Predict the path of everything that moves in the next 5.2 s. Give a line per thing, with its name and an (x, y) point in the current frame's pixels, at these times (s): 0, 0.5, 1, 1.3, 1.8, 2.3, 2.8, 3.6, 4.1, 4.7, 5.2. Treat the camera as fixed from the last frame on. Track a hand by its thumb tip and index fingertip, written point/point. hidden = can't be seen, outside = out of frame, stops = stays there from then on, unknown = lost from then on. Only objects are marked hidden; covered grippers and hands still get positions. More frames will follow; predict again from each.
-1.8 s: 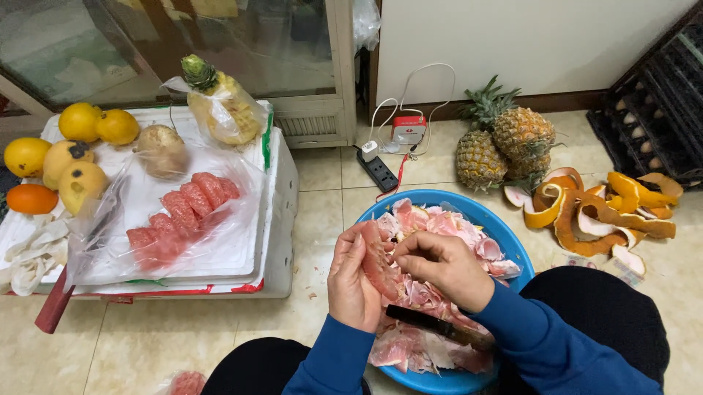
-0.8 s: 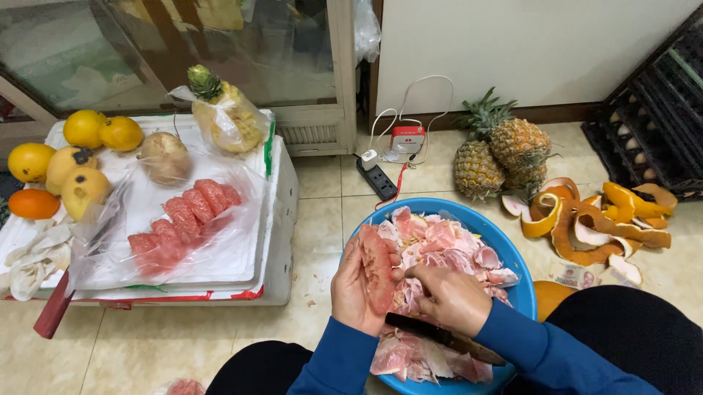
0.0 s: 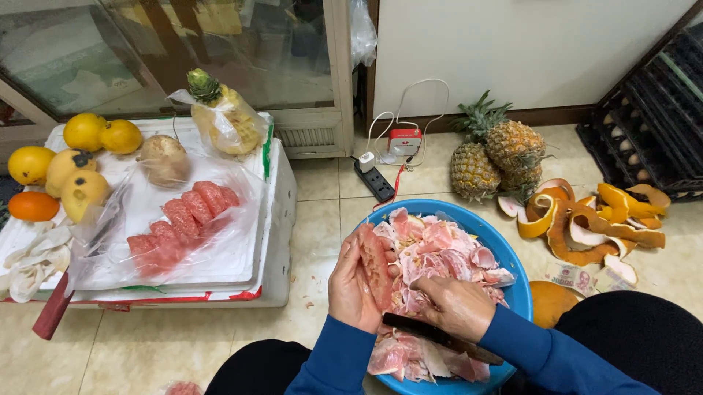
dark-bladed knife with wooden handle: (439, 336) (439, 336) (439, 336) (439, 336) (439, 336) (439, 336) (415, 328) (437, 327) (450, 313) (444, 327) (427, 335)
left hand: (356, 238)/(368, 229) (359, 239)/(369, 229) (369, 239)/(379, 236) (369, 237)/(379, 235) (369, 235)/(379, 232) (364, 230)/(377, 227) (368, 231)/(364, 228) (371, 231)/(368, 220) (351, 230)/(367, 224) (344, 228)/(365, 228) (342, 228)/(360, 233)
right hand: (428, 309)/(417, 287) (419, 315)/(419, 299) (420, 324)/(418, 309) (416, 325)/(419, 312) (414, 309)/(419, 300) (431, 329)/(410, 304) (436, 333)/(409, 311) (441, 334)/(434, 323) (441, 299)/(434, 281) (440, 322)/(434, 274) (416, 342)/(414, 289)

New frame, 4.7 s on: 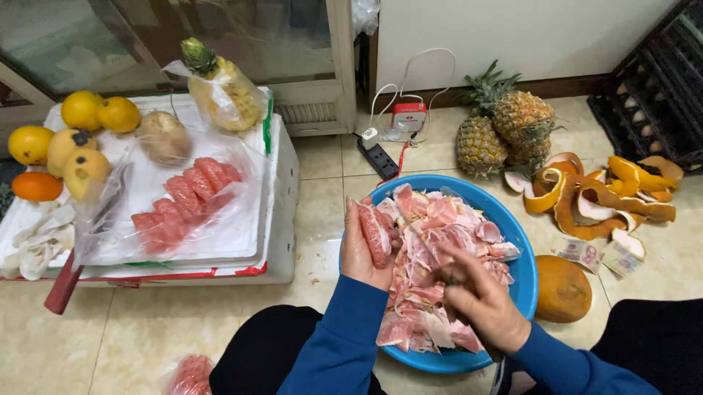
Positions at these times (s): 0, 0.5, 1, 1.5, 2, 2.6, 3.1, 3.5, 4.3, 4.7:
pink pomelo segment: (375, 234) (368, 234) (370, 235) (389, 240) (387, 242) (370, 232) (384, 232) (406, 255) (384, 228) (406, 238)
dark-bladed knife with wooden handle: (453, 287) (438, 297) (438, 282) (449, 269) (446, 261) (433, 277) (460, 253) (505, 214) (524, 230) (567, 218)
left hand: (349, 201)/(370, 201) (347, 201)/(365, 207) (351, 205)/(370, 225) (381, 208)/(389, 208) (366, 207)/(382, 200) (342, 209)/(359, 201) (367, 213)/(375, 206) (389, 216)/(398, 201) (357, 219)/(364, 203) (376, 227)/(378, 209)
right hand: (446, 292)/(440, 245) (422, 312)/(420, 261) (418, 308)/(416, 259) (418, 299)/(409, 255) (449, 289)/(435, 244) (422, 308)/(415, 254) (418, 297)/(407, 247) (488, 236)/(473, 194) (416, 301)/(412, 243) (422, 291)/(411, 238)

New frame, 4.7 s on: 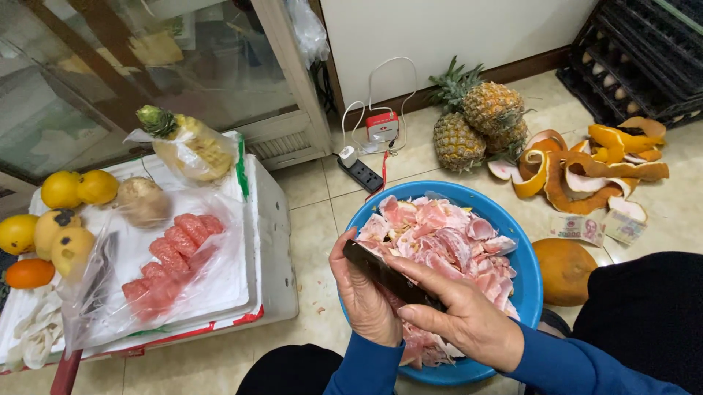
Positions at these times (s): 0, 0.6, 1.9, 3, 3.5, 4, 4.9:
pink pomelo segment: (384, 259) (391, 278) (407, 297) (401, 291) (402, 286) (400, 287) (413, 292)
dark-bladed knife with wooden handle: (417, 295) (441, 282) (438, 291) (450, 289) (444, 287) (441, 283) (449, 276)
left hand: (351, 256)/(354, 235) (360, 248)/(373, 230) (383, 259)/(397, 243) (383, 248)/(407, 239) (378, 247)/(397, 234) (377, 247)/(395, 235) (401, 254)/(414, 244)
right hand: (405, 313)/(388, 259) (441, 299)/(414, 245) (428, 309)/(406, 255) (451, 305)/(420, 245) (443, 301)/(417, 248) (441, 299)/(413, 249) (437, 293)/(425, 247)

